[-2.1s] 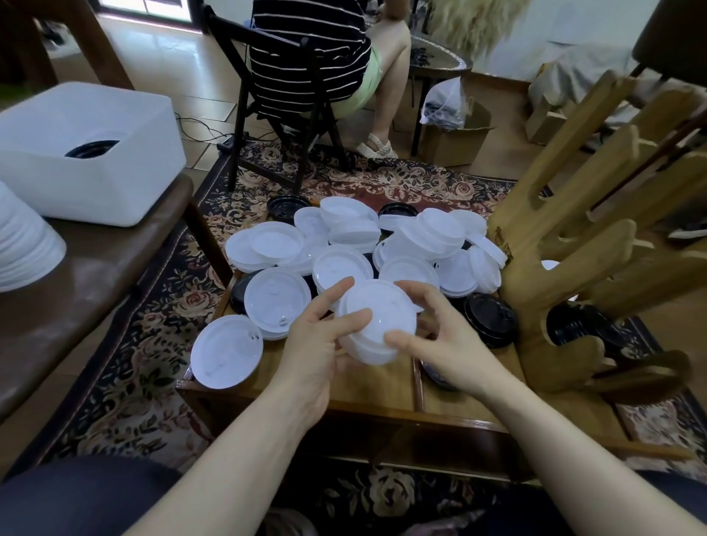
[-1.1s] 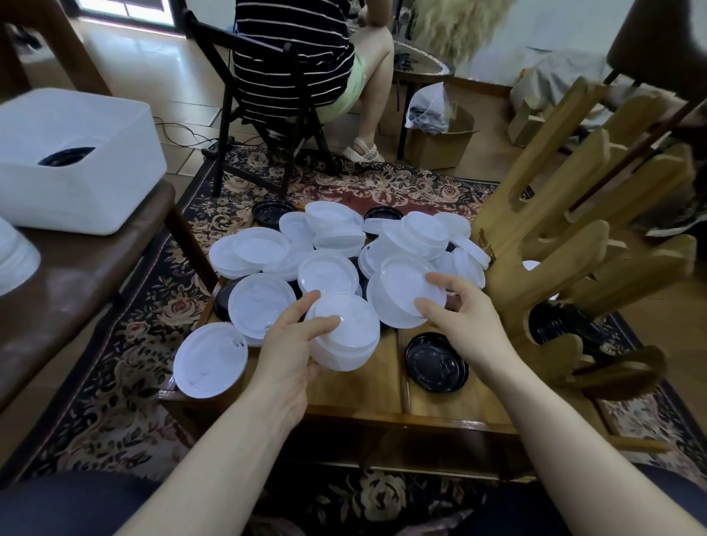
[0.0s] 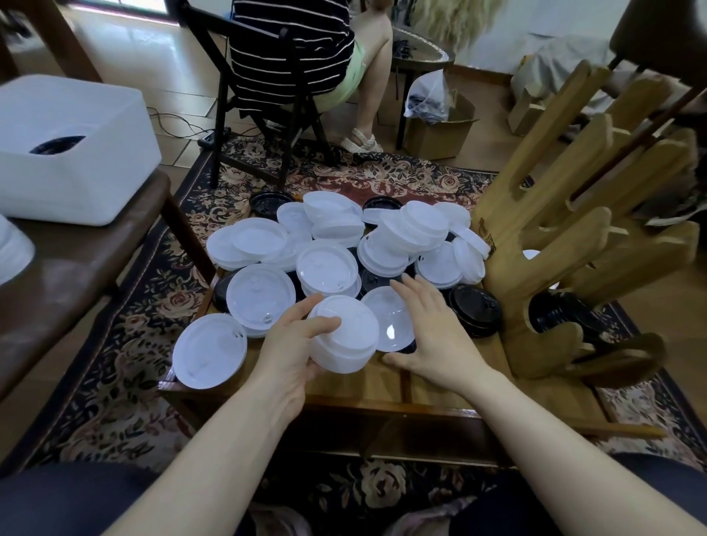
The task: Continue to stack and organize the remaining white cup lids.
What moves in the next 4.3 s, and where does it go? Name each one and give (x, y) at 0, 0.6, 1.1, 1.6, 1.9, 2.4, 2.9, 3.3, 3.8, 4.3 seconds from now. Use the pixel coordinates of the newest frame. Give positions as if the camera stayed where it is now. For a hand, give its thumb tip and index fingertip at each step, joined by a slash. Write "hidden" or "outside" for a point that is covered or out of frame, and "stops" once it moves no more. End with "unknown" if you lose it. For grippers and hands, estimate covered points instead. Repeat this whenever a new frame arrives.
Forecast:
stack of white cup lids: (344, 335) (346, 330) (360, 337) (365, 342) (365, 341) (365, 336) (334, 315) (335, 316) (361, 331) (356, 329)
white cup lid: (388, 317) (403, 307) (384, 318) (383, 319) (384, 322) (376, 323) (336, 302) (337, 302) (363, 315) hidden
white cup lid: (383, 305) (383, 305) (383, 305) (383, 305) (383, 305) (383, 305) (383, 305) (389, 303) (395, 275) (376, 289)
left hand: (338, 321)/(331, 295) (341, 314)/(330, 287) (348, 301)/(352, 285) (347, 298)/(363, 287) (372, 306)/(370, 284) (365, 314)/(363, 281) (326, 294)/(312, 268) (325, 296)/(314, 272) (349, 294)/(345, 281) (349, 288)/(341, 275)
right hand: (382, 355)/(394, 281) (386, 339)/(400, 258) (379, 359)/(363, 282) (376, 351)/(355, 289) (374, 356)/(358, 286) (367, 358)/(364, 282) (373, 350)/(396, 275) (374, 331)/(401, 261) (374, 322)/(397, 261) (373, 346)/(400, 242)

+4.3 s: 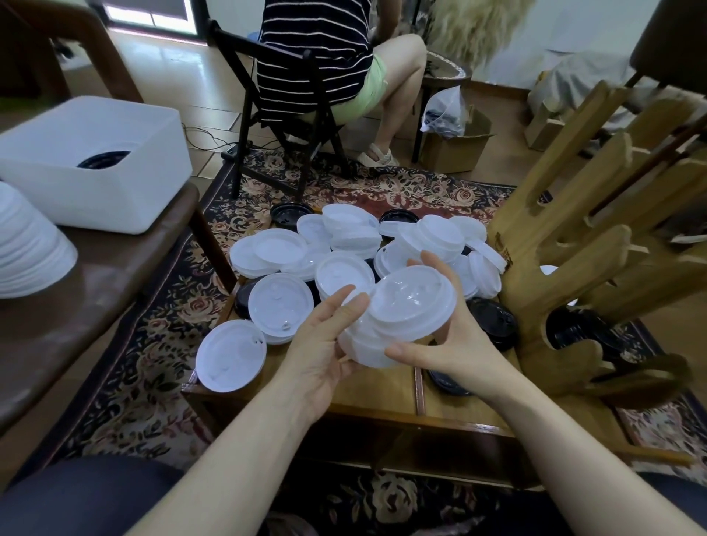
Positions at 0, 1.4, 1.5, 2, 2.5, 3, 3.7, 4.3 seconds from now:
stack of white cup lids: (373, 339) (380, 335) (380, 337) (385, 333) (373, 321) (374, 326) (383, 334) (388, 341)
white cup lid: (411, 302) (393, 319) (394, 319) (395, 319) (374, 302) (373, 311) (388, 317) hidden
white cup lid: (426, 242) (426, 242) (426, 242) (426, 242) (419, 245) (433, 282) (427, 298) (421, 312)
left hand: (367, 299)/(359, 286) (368, 289)/(385, 298) (385, 302)/(382, 289) (384, 315)/(374, 280) (367, 303)/(356, 276) (365, 305)/(356, 281) (383, 311)/(368, 284) (382, 314)/(376, 287)
right hand: (390, 356)/(417, 255) (389, 356)/(397, 282) (388, 357)/(395, 284) (382, 357)/(394, 283) (423, 268)/(428, 247) (443, 293)/(447, 296) (443, 310)/(453, 278) (402, 342)/(414, 272)

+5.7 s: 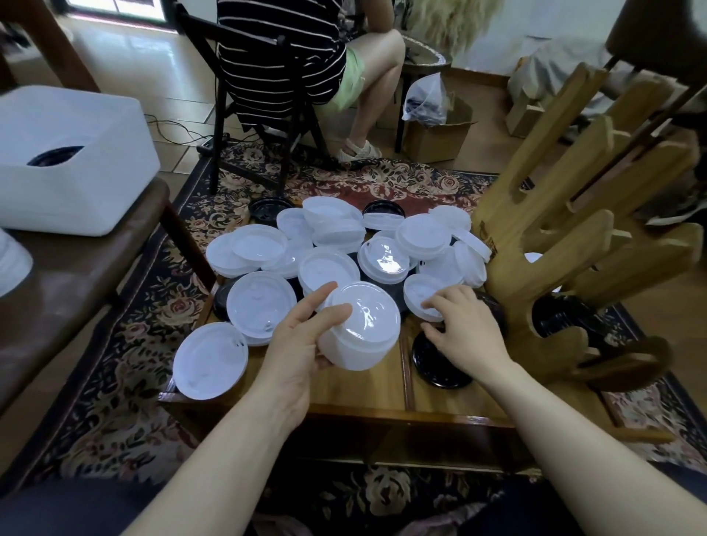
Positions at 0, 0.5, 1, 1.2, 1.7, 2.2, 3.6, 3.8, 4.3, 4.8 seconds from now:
stack of white cup lids: (360, 328) (362, 325) (358, 325) (358, 323) (364, 323) (366, 327) (358, 338) (348, 329) (266, 313) (155, 295)
white cup lid: (426, 297) (432, 273) (399, 282) (399, 284) (391, 290) (397, 312) (371, 325) (358, 316) (273, 303) (154, 277)
left hand: (349, 307)/(342, 281) (356, 307)/(343, 279) (355, 301)/(339, 272) (356, 300)/(340, 270) (359, 302)/(345, 270) (362, 300)/(364, 278) (372, 318)/(359, 279) (351, 311)/(341, 274) (253, 313)/(257, 250) (134, 279)/(113, 243)
right hand: (425, 326)/(426, 309) (450, 275)/(453, 275) (395, 293)/(386, 301) (425, 262)/(383, 289) (387, 301)/(406, 256) (373, 351)/(395, 264) (349, 363)/(358, 280) (338, 363)/(356, 264) (259, 359)/(275, 247) (259, 387)/(232, 373)

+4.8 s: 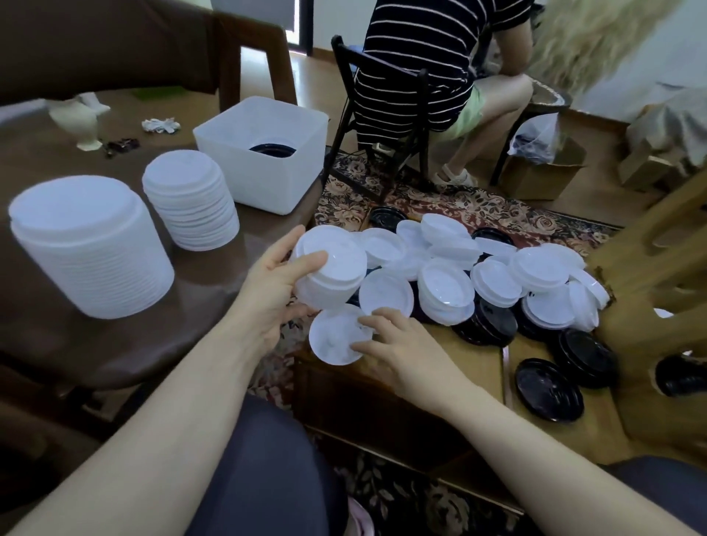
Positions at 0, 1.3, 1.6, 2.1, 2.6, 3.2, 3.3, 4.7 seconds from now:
stack of white cup lids: (329, 269) (450, 312) (464, 312) (462, 312) (467, 317) (467, 319) (468, 318) (351, 241)
white cup lid: (339, 335) (489, 284) (497, 278) (494, 293) (488, 301) (483, 301) (482, 303) (353, 223)
white cup lid: (386, 294) (386, 294) (386, 294) (386, 294) (386, 294) (386, 294) (386, 294) (376, 307)
left hand: (324, 252)/(305, 222) (454, 287)/(435, 253) (473, 287)/(451, 255) (462, 288)/(453, 265) (475, 300)/(454, 270) (469, 306)/(456, 274) (467, 310)/(457, 275) (345, 221)/(332, 188)
right hand: (375, 368)/(357, 350) (496, 323)/(504, 266) (500, 316)/(510, 259) (488, 324)/(495, 269) (479, 331)/(489, 282) (475, 333)/(485, 274) (481, 338)/(485, 274) (398, 355)/(391, 349)

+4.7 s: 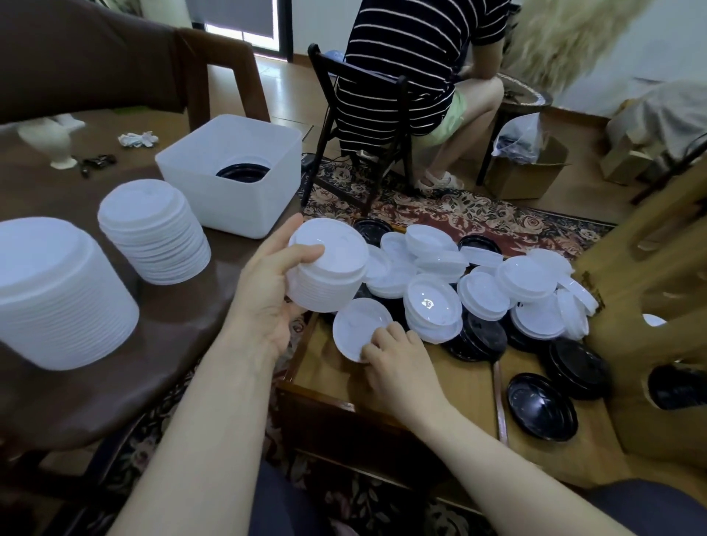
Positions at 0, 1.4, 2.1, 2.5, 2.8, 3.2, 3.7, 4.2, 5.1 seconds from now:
stack of white cup lids: (327, 269) (447, 332) (464, 335) (467, 332) (453, 324) (380, 289) (394, 302) (404, 303) (463, 340)
white cup lid: (361, 328) (490, 292) (502, 311) (490, 312) (472, 309) (387, 273) (404, 286) (414, 288) hidden
white cup lid: hidden (374, 354) (374, 354) (374, 354) (374, 354) (374, 354) (421, 391) (514, 320) (519, 317)
left hand: (319, 249)/(305, 213) (447, 308)/(427, 268) (454, 292)/(457, 273) (473, 311)/(448, 264) (449, 307)/(443, 268) (372, 276)/(359, 237) (389, 284)/(379, 249) (395, 285)/(388, 250) (469, 315)/(453, 277)
right hand: (386, 378)/(378, 372) (504, 332)/(509, 268) (485, 353)/(491, 274) (471, 354)/(485, 276) (461, 349)/(472, 275) (394, 422)/(374, 363) (405, 438)/(416, 431) (530, 319)/(529, 302) (503, 313)/(500, 279)

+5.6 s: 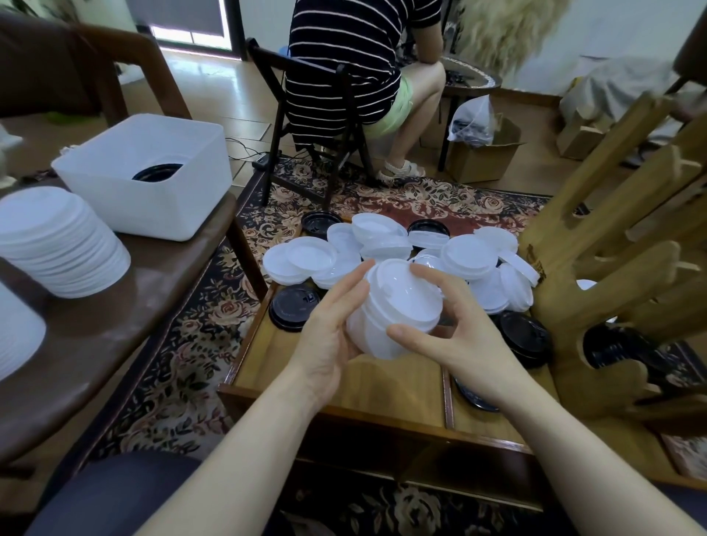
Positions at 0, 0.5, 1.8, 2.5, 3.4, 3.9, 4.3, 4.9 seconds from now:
stack of white cup lids: (386, 320) (390, 318) (380, 320) (312, 297) (375, 328) (384, 327) (390, 329) (398, 329)
white cup lid: (405, 295) (399, 296) (381, 305) (311, 275) (374, 306) hidden hidden hidden
white cup lid: hidden hidden hidden (377, 288) (423, 291) (412, 296) (412, 302) (410, 313)
left hand: (380, 280)/(380, 261) (381, 293)/(378, 260) (372, 309)/(375, 266) (296, 277)/(291, 254) (372, 300)/(365, 270) (377, 294)/(377, 269) (376, 286)/(386, 272) (392, 299)/(394, 279)
right hand: (390, 329)/(405, 267) (386, 332)/(402, 270) (387, 354)/(394, 275) (379, 319)/(379, 303) (432, 334)/(444, 276) (412, 335)/(427, 262) (404, 342)/(420, 268) (391, 346)/(421, 285)

